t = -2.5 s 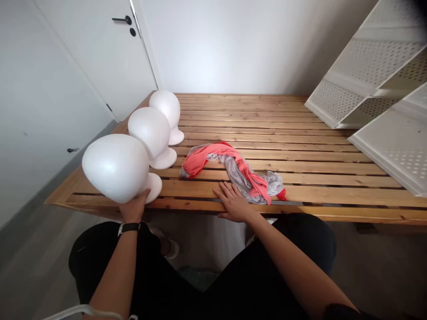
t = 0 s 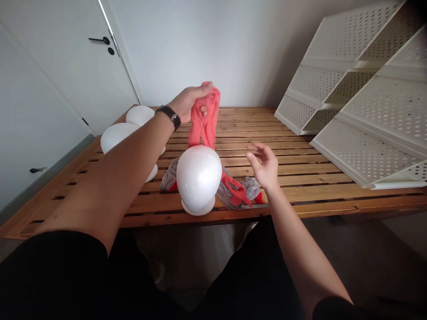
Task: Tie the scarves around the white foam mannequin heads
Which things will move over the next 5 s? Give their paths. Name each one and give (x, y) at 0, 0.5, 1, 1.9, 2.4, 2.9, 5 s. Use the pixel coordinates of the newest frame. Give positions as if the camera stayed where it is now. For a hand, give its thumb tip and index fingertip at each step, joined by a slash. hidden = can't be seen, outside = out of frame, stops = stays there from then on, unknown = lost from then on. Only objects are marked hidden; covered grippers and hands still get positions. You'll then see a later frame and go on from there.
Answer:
coral pink scarf: (205, 126) (248, 100) (213, 148) (188, 223) (185, 222) (188, 219) (188, 217)
left hand: (214, 84)/(208, 97) (212, 0)/(216, 11) (179, 132)/(174, 138) (188, 218)/(190, 213) (190, 224)/(190, 225) unknown
right hand: (247, 153)/(251, 143) (232, 125)/(232, 125) (226, 159)/(233, 162) (207, 207)/(210, 206) (180, 230)/(181, 218) (180, 227)/(180, 220) (198, 217)/(194, 218)

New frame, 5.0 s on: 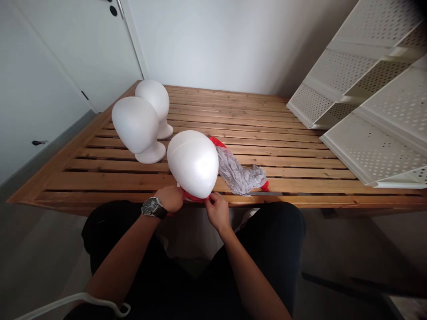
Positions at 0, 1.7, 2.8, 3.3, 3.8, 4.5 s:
coral pink scarf: (195, 197) (193, 202) (211, 216) (199, 211) (188, 207) (204, 190)
right hand: (206, 198)/(202, 199) (193, 191)/(220, 143) (175, 170)/(184, 135) (176, 167)/(188, 131) (191, 202)/(206, 180) unknown

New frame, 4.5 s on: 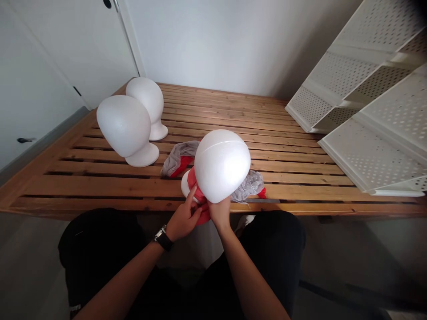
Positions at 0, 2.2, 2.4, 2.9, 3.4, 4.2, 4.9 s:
white foam mannequin head: (126, 129) (126, 129) (126, 129) (122, 120) (117, 126) (196, 179) (195, 164)
coral pink scarf: (199, 197) (238, 134) stops
left hand: (202, 208)/(195, 185) (201, 211)/(200, 194) (169, 184)/(164, 173) (139, 154)/(108, 149) (139, 149)/(120, 143) (194, 205)/(187, 188) (196, 192)/(182, 178)

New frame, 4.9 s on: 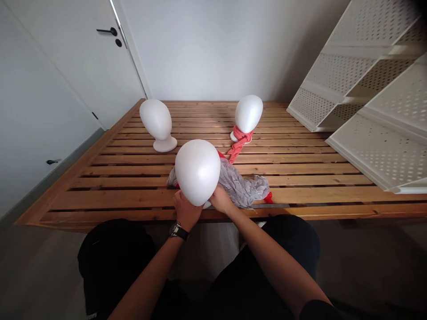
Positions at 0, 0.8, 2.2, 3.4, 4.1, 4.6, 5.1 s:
light gray scarf: (236, 184) (231, 180) (230, 169) (219, 217) (230, 206) (222, 207) (192, 211)
left hand: (201, 200)/(187, 187) (176, 175)/(174, 176) (177, 139)/(169, 136) (198, 214)/(199, 212) (195, 206)/(199, 204) (191, 204)/(194, 204) (182, 209)/(184, 213)
right hand: (207, 192)/(201, 189) (223, 191)/(226, 178) (226, 159)/(234, 160) (185, 220)/(187, 211) (207, 210)/(204, 211) (210, 209)/(208, 212) (216, 208)/(213, 209)

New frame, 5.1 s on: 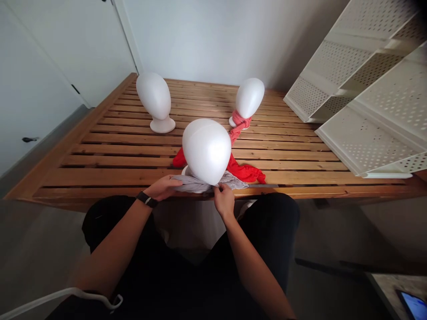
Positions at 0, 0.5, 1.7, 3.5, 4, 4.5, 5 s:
white foam mannequin head: (206, 153) (206, 153) (200, 161) hidden (259, 115) stops
light gray scarf: (197, 185) (182, 192) (209, 211) (234, 125) (234, 135) stops
bright red scarf: (236, 167) (236, 167) (236, 167) (236, 167) (227, 155) (230, 162) (230, 162)
left hand: (186, 184)/(187, 189) (158, 184)/(156, 184) (204, 210)/(203, 210) (222, 109)/(218, 100) (203, 146)/(201, 137) (161, 135)/(141, 127) (172, 123)/(157, 115)
right hand: (215, 186)/(212, 188) (214, 187)/(212, 188) (195, 188)/(198, 175) unknown

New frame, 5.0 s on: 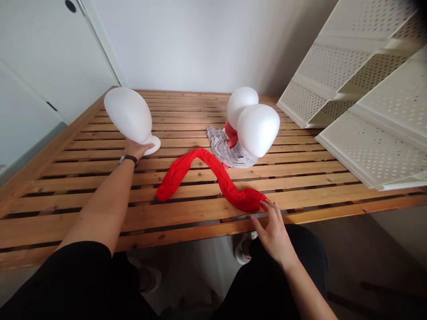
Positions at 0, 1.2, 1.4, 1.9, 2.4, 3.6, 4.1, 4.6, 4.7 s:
white foam mannequin head: (130, 118) (189, 171) (197, 181) stops
bright red scarf: (220, 173) (220, 173) (220, 173) (220, 173) (227, 187) (189, 130) (211, 130) (226, 170) (227, 174)
left hand: (155, 143)/(137, 135) (200, 202)/(193, 179) (203, 207)/(198, 187) (174, 208)/(159, 187) (168, 187)/(167, 190) (182, 83)/(176, 85) (198, 67)/(189, 65) (178, 139)/(170, 140) (168, 140)/(161, 147)
right hand: (254, 215)/(259, 200) (251, 216)/(255, 202) (249, 218)/(253, 203) (251, 219)/(255, 204) (249, 219)/(252, 205) (218, 109)/(221, 102) (202, 131)/(205, 129) (209, 161)/(218, 156) (212, 165)/(221, 160)

